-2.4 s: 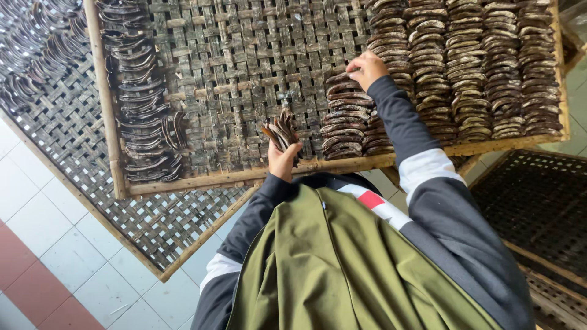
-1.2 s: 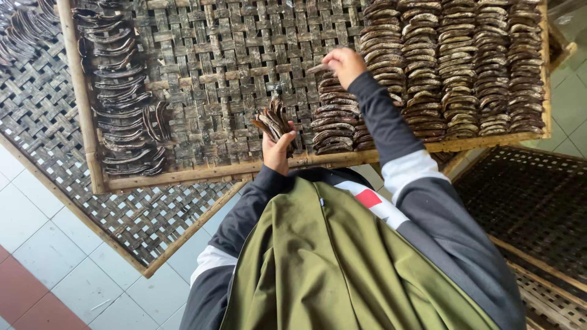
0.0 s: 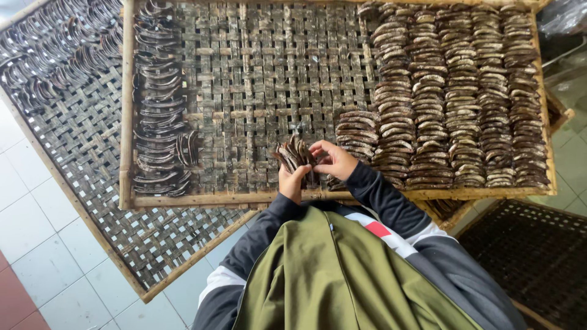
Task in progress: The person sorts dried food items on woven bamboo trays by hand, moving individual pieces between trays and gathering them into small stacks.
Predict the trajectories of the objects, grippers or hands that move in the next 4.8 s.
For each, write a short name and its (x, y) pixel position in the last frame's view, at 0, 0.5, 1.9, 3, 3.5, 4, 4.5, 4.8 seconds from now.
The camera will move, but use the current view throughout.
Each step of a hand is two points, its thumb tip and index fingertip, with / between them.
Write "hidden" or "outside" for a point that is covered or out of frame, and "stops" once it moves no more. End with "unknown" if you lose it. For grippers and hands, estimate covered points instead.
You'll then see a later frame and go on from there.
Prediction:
small bunch of dried banana slices: (293, 155) (272, 169) (287, 153) (302, 155) (290, 154) (288, 154) (288, 156) (293, 156)
curved dried banana slice: hidden (339, 105) (352, 103) (359, 112) (359, 112) (359, 112) hidden hidden
curved dried banana slice: hidden hidden hidden hidden (382, 94) (357, 105) (350, 107) (350, 110)
left hand: (307, 167)/(301, 154) (286, 178)/(278, 169) (305, 163)/(296, 156) (320, 169)/(313, 156) (308, 165)/(297, 154) (307, 166)/(296, 157) (307, 166)/(296, 156) (311, 168)/(302, 157)
right hand: (316, 169)/(311, 153) (346, 108)/(342, 102) (352, 102)/(346, 98) (336, 136)/(331, 124) (377, 94)/(375, 93) (361, 108)/(360, 101) (360, 107)/(356, 106) (362, 109)/(354, 105)

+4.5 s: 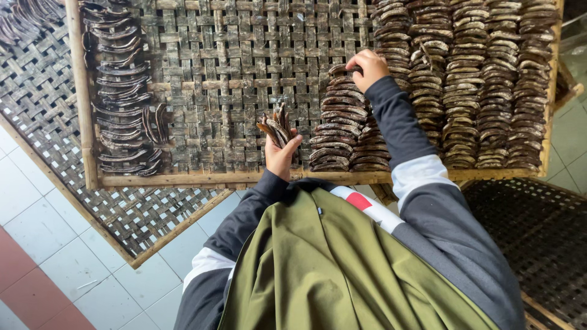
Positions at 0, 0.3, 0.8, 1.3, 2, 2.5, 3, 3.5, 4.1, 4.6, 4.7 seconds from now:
small bunch of dried banana slices: (277, 127) (282, 128) (281, 128) (276, 128) (273, 129) (276, 124) (300, 111) (301, 111) (288, 74) (310, 64) (308, 67)
curved dried banana slice: hidden hidden (304, 128) (337, 52) (344, 56) (342, 67) (345, 72) (349, 77) hidden hidden hidden
curved dried banana slice: hidden hidden hidden hidden hidden hidden hidden hidden (323, 85) (332, 78) (333, 80)
left hand: (297, 137)/(286, 127) (302, 140)/(293, 129) (302, 138)/(290, 126) (296, 138)/(285, 128) (296, 136)/(282, 126) (299, 134)/(285, 123) (311, 119)/(309, 112) (321, 123)/(310, 110) (308, 84)/(298, 71) (315, 80)/(302, 67) (316, 83)/(302, 71)
right hand: (356, 68)/(352, 67) (358, 71)/(350, 66) (313, 117)/(306, 111) (338, 57)/(343, 45) (355, 55)/(357, 49) (352, 69)/(348, 64) (337, 87)/(335, 71) (313, 118)/(320, 104) (331, 90)/(326, 79) (345, 76)/(344, 73) (346, 76)/(345, 74)

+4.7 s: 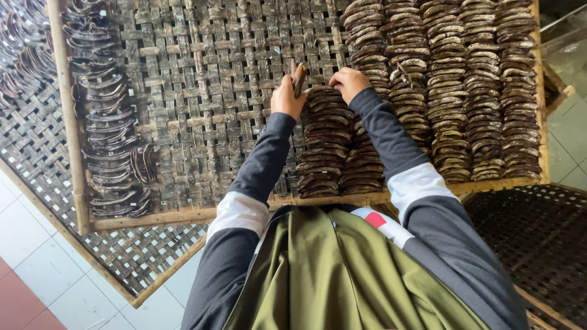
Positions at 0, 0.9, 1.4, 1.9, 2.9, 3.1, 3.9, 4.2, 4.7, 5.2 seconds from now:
small bunch of dried banana slices: (297, 78) (275, 78) (297, 77) (296, 74) (286, 63) (282, 70) (286, 64) (280, 61) (296, 64) (278, 60)
curved dried banana slice: hidden hidden (310, 77) (314, 85) (321, 88) (321, 88) hidden hidden hidden hidden
curved dried banana slice: hidden hidden hidden hidden (307, 72) (312, 66) (316, 87) (316, 87) hidden hidden
curved dried banana slice: hidden hidden hidden hidden hidden hidden (306, 75) (311, 64) (311, 78) (305, 99)
left hand: (306, 93)/(291, 82) (294, 85)/(284, 79) (305, 94)/(290, 82) (300, 87)/(290, 76) (306, 71)/(300, 66) (300, 76)/(293, 73) (301, 62)/(299, 67) (299, 66)/(292, 66) (298, 79)/(291, 70) (284, 66)/(285, 60)
right hand: (334, 85)/(333, 83) (322, 71)/(326, 66) (328, 75)/(319, 68) (326, 84)/(323, 79) (316, 81)/(316, 70) (328, 69)/(326, 63) (314, 82)/(314, 73) (328, 68)/(323, 65) (332, 74)/(325, 74) (295, 84)/(303, 66)

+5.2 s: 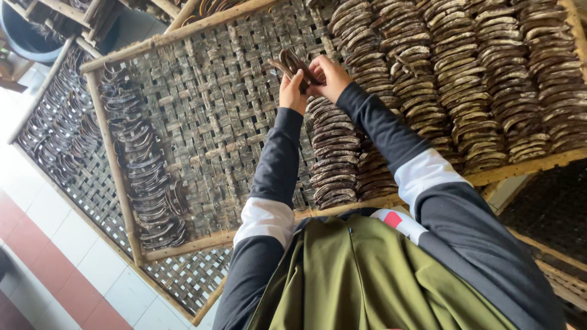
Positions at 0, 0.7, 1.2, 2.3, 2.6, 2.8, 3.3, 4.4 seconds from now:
small bunch of dried banana slices: (292, 68) (291, 71) (289, 65) (286, 73) (286, 74) (297, 77) (294, 67) (313, 41)
dried banana scrap: hidden (315, 68) (312, 53) (494, 105) hidden hidden hidden hidden
curved dried banana slice: hidden hidden hidden hidden hidden hidden (315, 53) (349, 52)
left hand: (299, 72)/(299, 67) (303, 69)/(302, 66) (311, 78)/(304, 62) (298, 82)/(295, 73) (301, 86)/(298, 73) (313, 88)/(309, 69) (317, 75)/(307, 64) (331, 53)/(323, 44)
right hand: (310, 87)/(315, 69) (315, 69)/(314, 61) (320, 58)/(320, 43) (513, 90)/(517, 83) (543, 165)/(559, 157) (449, 112)/(467, 97) (324, 81)/(323, 68) (367, 45)/(362, 40)

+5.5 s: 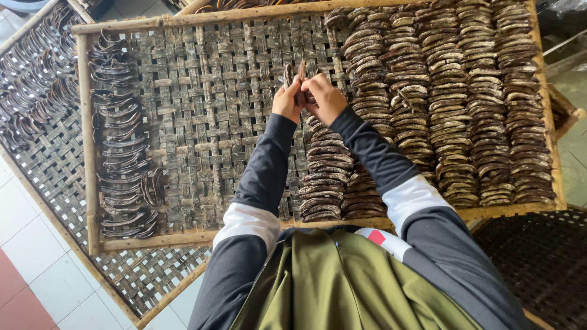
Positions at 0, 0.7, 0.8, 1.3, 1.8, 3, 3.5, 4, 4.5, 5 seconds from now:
small bunch of dried banana slices: (289, 79) (292, 72) (297, 74) (303, 80) (298, 69) (302, 80) hidden hidden hidden hidden
curved dried banana slice: (302, 73) (319, 83) (321, 85) (322, 88) hidden hidden hidden hidden hidden hidden
curved dried banana slice: hidden hidden hidden hidden hidden hidden (303, 71) (315, 70) (314, 78) (316, 76)
left hand: (295, 79)/(299, 79) (303, 85)/(295, 80) (306, 87)/(297, 80) (306, 88)/(297, 80) (299, 78)/(303, 69) (300, 86)/(297, 78) (299, 82)/(297, 73) (316, 76)/(304, 57) (303, 82)/(297, 78) (300, 79)/(299, 74)
right hand: (303, 104)/(307, 86) (333, 84)/(331, 78) (336, 84)/(332, 78) (343, 85)/(339, 83) (306, 93)/(310, 77) (329, 79)/(326, 77) (327, 83)/(331, 78) (329, 72)/(324, 67) (333, 79)/(329, 72) (336, 76)/(330, 73)

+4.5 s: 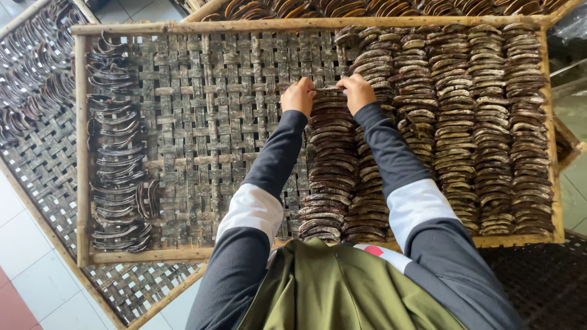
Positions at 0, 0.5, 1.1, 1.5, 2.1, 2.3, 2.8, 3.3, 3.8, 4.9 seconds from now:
curved dried banana slice: (327, 89) (328, 87) (285, 123) (247, 155) stops
large bunch of dark dried banana slices: (116, 200) (116, 200) (116, 200) (70, 226) (59, 237) (53, 237) (78, 174) (85, 184) (93, 167) (71, 179)
left hand: (314, 91)/(309, 87) (311, 88)/(311, 83) (134, 181)/(117, 172) (110, 217)/(98, 203) (122, 214)/(103, 205) (117, 211)/(98, 201) (100, 207)/(88, 200) (127, 195)/(117, 188) (134, 197)/(127, 189) (152, 180)/(150, 169)
right hand: (344, 90)/(341, 84) (347, 88)/(342, 85) (312, 119)/(331, 103) (144, 191)/(132, 177) (128, 210)/(130, 191) (133, 221)/(127, 193) (148, 147)/(141, 133) (143, 178)/(140, 152) (148, 162)/(145, 137) (147, 169)/(147, 151)

